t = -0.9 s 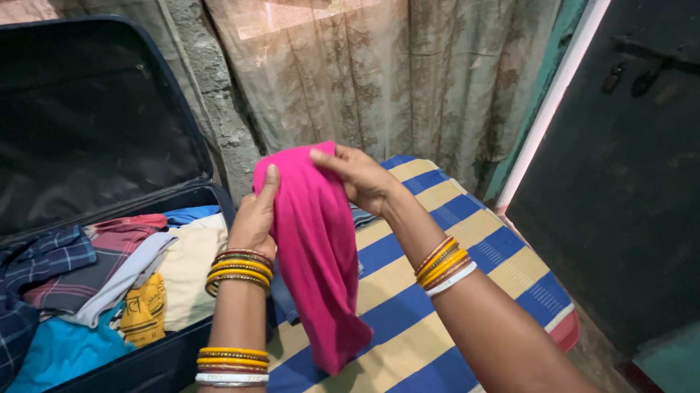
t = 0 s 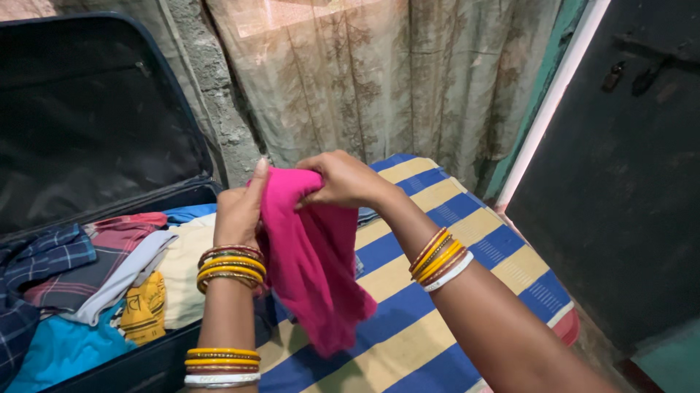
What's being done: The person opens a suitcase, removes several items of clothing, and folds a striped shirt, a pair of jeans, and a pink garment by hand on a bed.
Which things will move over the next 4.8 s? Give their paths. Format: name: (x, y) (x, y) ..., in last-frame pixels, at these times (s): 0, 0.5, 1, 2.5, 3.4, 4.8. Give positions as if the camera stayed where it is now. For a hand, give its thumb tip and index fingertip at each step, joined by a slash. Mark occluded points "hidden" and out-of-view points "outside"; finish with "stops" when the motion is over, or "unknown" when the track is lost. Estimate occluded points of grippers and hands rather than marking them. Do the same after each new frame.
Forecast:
pink garment: (312, 251) (309, 236) (323, 257) (289, 198) (318, 219) (350, 211)
left hand: (261, 168)/(275, 192) (287, 193)/(280, 181) (278, 190)/(292, 184) (253, 207)/(275, 191) (279, 209)/(288, 201) (319, 201)/(315, 195)
right hand: (298, 213)/(292, 174) (300, 195)/(308, 173) (292, 172)/(304, 169) (326, 171)/(300, 181) (330, 178)/(311, 186) (366, 192)/(362, 185)

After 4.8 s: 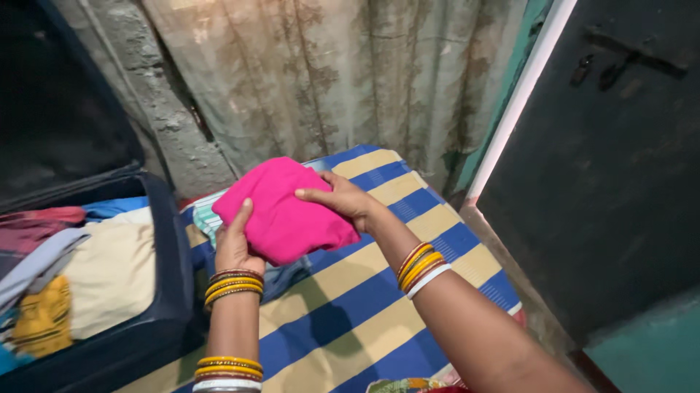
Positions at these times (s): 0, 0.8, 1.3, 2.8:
pink garment: (284, 210) (335, 235) (336, 245) (325, 236)
left hand: (248, 198)/(247, 190) (306, 242)/(304, 234) (312, 254)/(303, 250) (329, 264)/(300, 237)
right hand: (298, 190)/(299, 180) (346, 217)/(349, 211) (344, 229)/(353, 221) (332, 250)/(336, 224)

